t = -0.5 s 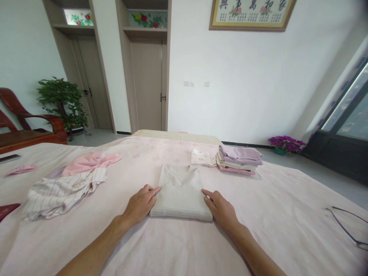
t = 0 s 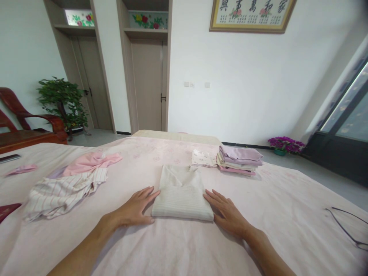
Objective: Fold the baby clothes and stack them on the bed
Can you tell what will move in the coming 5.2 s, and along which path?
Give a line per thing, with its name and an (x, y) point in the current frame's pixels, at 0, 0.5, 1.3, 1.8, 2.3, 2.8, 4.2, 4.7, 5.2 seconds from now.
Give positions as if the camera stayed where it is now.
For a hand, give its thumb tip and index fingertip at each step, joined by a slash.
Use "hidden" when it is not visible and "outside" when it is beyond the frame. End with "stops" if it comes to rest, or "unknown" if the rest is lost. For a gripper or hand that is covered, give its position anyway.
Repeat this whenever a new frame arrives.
pale grey-green baby top: (182, 195) (182, 194) (182, 199) (181, 184) (179, 181) (180, 181) (183, 182) (181, 182) (182, 179)
left hand: (150, 221)/(159, 192) (159, 203)/(165, 194) (157, 222)/(166, 202) (159, 182)/(159, 186) (161, 174)/(158, 175) (162, 173)/(160, 176) (164, 183)/(161, 176) (173, 192)/(176, 185) (172, 184)/(176, 181)
right hand: (216, 216)/(204, 196) (215, 217)/(205, 195) (209, 211)/(200, 199) (204, 183)/(201, 188) (198, 175)/(200, 177) (196, 175)/(198, 178) (204, 181)/(203, 175) (191, 186)/(186, 177) (188, 181)/(190, 194)

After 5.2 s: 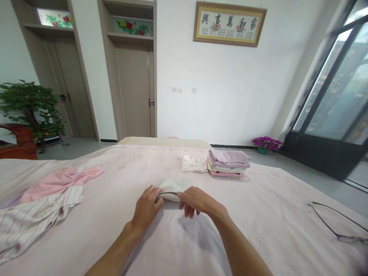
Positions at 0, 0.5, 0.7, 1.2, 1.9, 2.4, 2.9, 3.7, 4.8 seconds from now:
pale grey-green baby top: (171, 191) (176, 192) (186, 185) (232, 149) (232, 153) stops
white striped baby pants: (32, 222) (32, 222) (32, 222) (32, 222) (32, 222) (32, 222) (32, 222) (32, 222) (13, 221)
left hand: (160, 198)/(165, 194) (177, 212)/(182, 211) (167, 202)/(173, 196) (164, 196)/(167, 194) (162, 195)/(165, 191) (163, 196)/(167, 193) (162, 197)/(168, 196) (161, 212)/(168, 204) (20, 220)/(20, 217)
right hand: (177, 194)/(180, 208) (184, 189)/(184, 193) (195, 180)/(196, 176) (234, 150)/(234, 145) (229, 159)/(227, 156) (218, 148)/(220, 145) unknown

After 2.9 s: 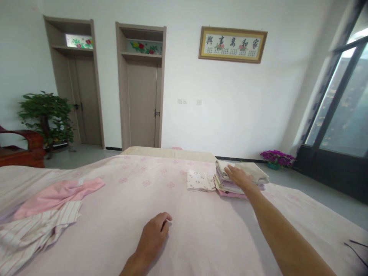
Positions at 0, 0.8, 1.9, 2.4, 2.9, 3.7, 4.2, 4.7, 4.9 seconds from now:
white striped baby pants: (35, 232) (35, 232) (35, 229) (114, 228) (134, 232) (140, 233) (160, 241) (164, 247) (165, 248)
left hand: (165, 223)/(172, 222) (163, 243)/(171, 233) (4, 246)/(5, 242) (102, 257)/(109, 238) (76, 234)/(77, 219) (77, 227)/(75, 222) (84, 233)/(83, 227) (99, 233)/(100, 222) (97, 237)/(99, 233)

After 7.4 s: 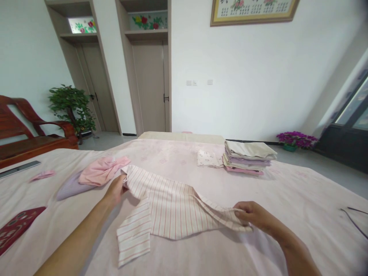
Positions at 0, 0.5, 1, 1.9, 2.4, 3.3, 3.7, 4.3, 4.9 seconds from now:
white striped baby pants: (178, 209) (201, 200) (207, 199) (207, 196) (206, 198) (206, 198) (206, 202) (200, 205) (203, 201)
left hand: (130, 175)/(133, 177) (136, 168)/(138, 170) (145, 167)/(146, 169) (154, 161)/(154, 157) (176, 175)/(177, 168) (145, 190)/(146, 182) (136, 234)/(141, 223) (130, 214)/(133, 213) (171, 217)/(175, 212)
right hand: (235, 214)/(234, 219) (244, 169)/(239, 170) unknown

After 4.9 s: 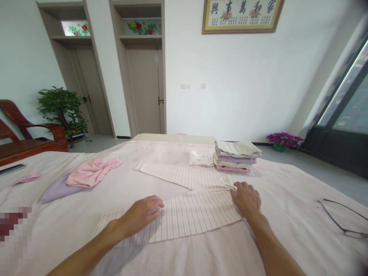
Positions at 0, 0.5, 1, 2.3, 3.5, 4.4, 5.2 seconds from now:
left hand: (159, 212)/(163, 208) (189, 262)/(200, 233) (189, 266)/(198, 242) (177, 234)/(188, 216) (148, 176)/(149, 170) (142, 167)/(141, 163) (142, 169)/(138, 167)
right hand: (233, 189)/(235, 186) (211, 198)/(212, 186) (202, 198)/(202, 186) (213, 194)/(212, 183) (216, 193)/(214, 183) (225, 183)/(223, 181) (225, 184)/(225, 184)

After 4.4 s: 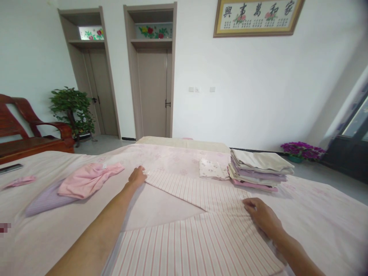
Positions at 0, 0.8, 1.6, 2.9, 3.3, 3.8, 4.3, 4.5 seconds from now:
white striped baby pants: (204, 217) (200, 224) (193, 254) (192, 208) (191, 209) (190, 208) (190, 211) (190, 211)
left hand: (146, 176)/(144, 171) (145, 179)/(141, 177) (87, 258)/(78, 253) unknown
right hand: (248, 205)/(245, 202) (248, 207)/(248, 207) (266, 223)/(262, 213) (259, 203)/(260, 200) (244, 222)/(242, 224) (236, 225)/(235, 229) (241, 232)/(239, 236) (240, 232)/(240, 237)

